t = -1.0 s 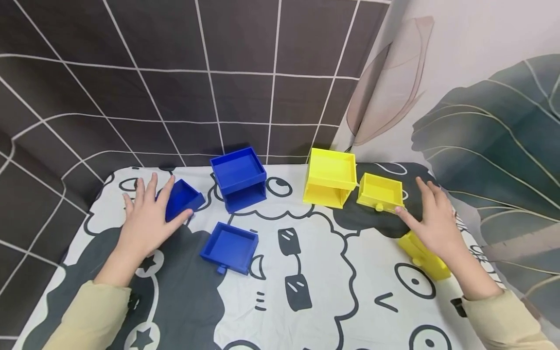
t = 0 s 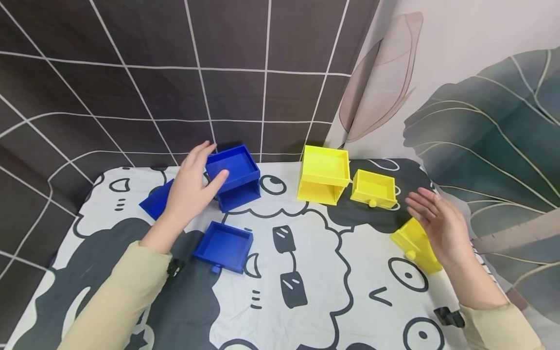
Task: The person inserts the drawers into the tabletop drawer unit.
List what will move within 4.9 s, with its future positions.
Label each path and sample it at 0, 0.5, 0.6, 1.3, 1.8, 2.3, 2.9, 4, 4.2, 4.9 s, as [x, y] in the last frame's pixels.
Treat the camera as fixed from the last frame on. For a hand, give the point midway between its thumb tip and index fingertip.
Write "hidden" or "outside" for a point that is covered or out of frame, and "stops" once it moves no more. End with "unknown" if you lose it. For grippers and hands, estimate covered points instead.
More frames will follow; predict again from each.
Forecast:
yellow drawer with knob: [418, 245] [418, 245] [418, 245] [418, 245] [418, 245] [418, 245] [418, 245] [440, 234] [437, 230] [411, 216]
left hand: [223, 157] [271, 155] [281, 155] [314, 150] [312, 148] [310, 151] [317, 153] unknown
right hand: [430, 193] [427, 209] [423, 214] [408, 242] [411, 252] [416, 253] [419, 251] [421, 246] [417, 243] [387, 231]

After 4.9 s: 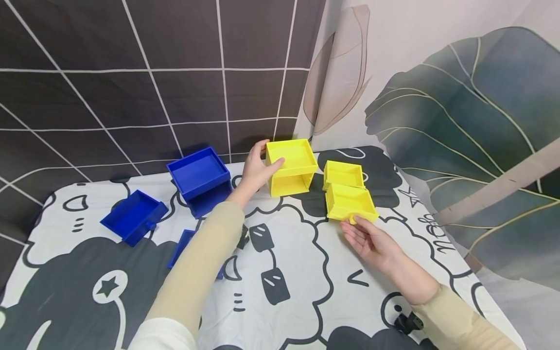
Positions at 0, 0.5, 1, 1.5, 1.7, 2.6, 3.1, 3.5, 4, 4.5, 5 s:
yellow drawer with knob: [351, 203] [334, 199] [318, 196] [304, 198] [300, 197] [299, 191] stops
right hand: [356, 217] [340, 214] [326, 212] [312, 214] [310, 213] [306, 204] [306, 204] [306, 204] [305, 206] [304, 205] [299, 202]

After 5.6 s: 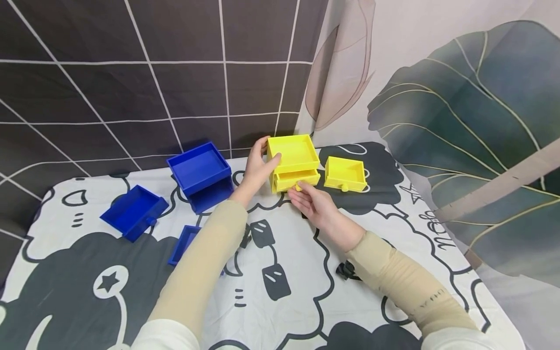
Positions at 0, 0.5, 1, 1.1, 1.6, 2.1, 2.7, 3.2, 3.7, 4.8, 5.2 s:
yellow drawer with knob: [346, 174] [346, 174] [346, 174] [346, 174] [346, 174] [346, 174] [346, 174] [344, 173] [344, 174] [332, 198] [320, 203]
right hand: [300, 184] [297, 176] [308, 184] [311, 186] [330, 192] [344, 193] [351, 187] [347, 185] [347, 185] [337, 213] [326, 219]

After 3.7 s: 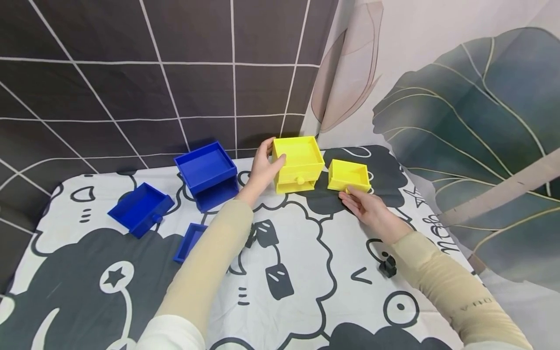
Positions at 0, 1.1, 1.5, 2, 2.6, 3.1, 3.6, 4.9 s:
yellow drawer with knob: [349, 176] [336, 199] [324, 204] [306, 204] [300, 198] [301, 197] [301, 196] [295, 187]
right hand: [351, 187] [341, 215] [330, 220] [311, 221] [305, 215] [305, 212] [304, 208] [300, 187]

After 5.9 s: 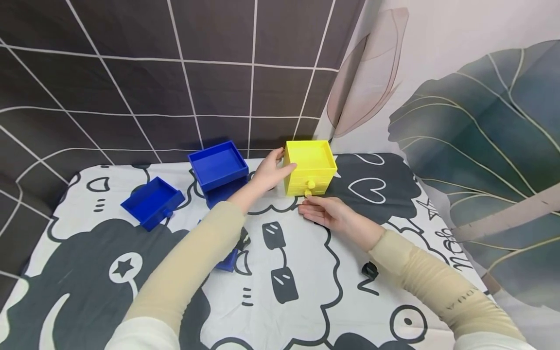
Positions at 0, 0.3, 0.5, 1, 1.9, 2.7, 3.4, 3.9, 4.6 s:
blue drawer with knob: [225, 256] [225, 256] [225, 256] [225, 256] [225, 256] [225, 256] [225, 256] [217, 242] [214, 241]
left hand: [292, 154] [287, 162] [279, 170] [253, 189] [194, 234] [183, 277] [204, 273] [211, 274] [205, 269]
right hand: [307, 199] [304, 197] [301, 193] [290, 179] [256, 158] [243, 151] [232, 146] [232, 147] [242, 148]

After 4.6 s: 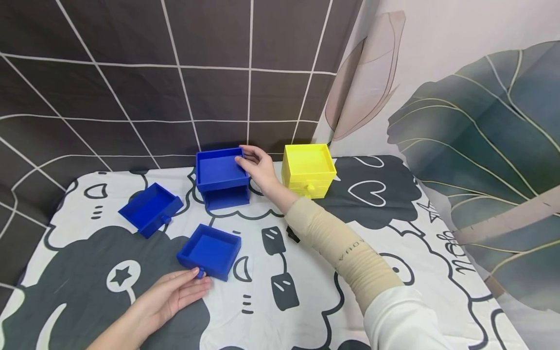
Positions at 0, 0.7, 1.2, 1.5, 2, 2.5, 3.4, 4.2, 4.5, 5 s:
blue drawer with knob: [210, 251] [206, 240] [218, 229] [220, 222] [220, 211] [223, 207] [224, 198] [224, 189] stops
left hand: [204, 275] [205, 264] [218, 250] [221, 241] [224, 228] [227, 224] [228, 212] [228, 194] stops

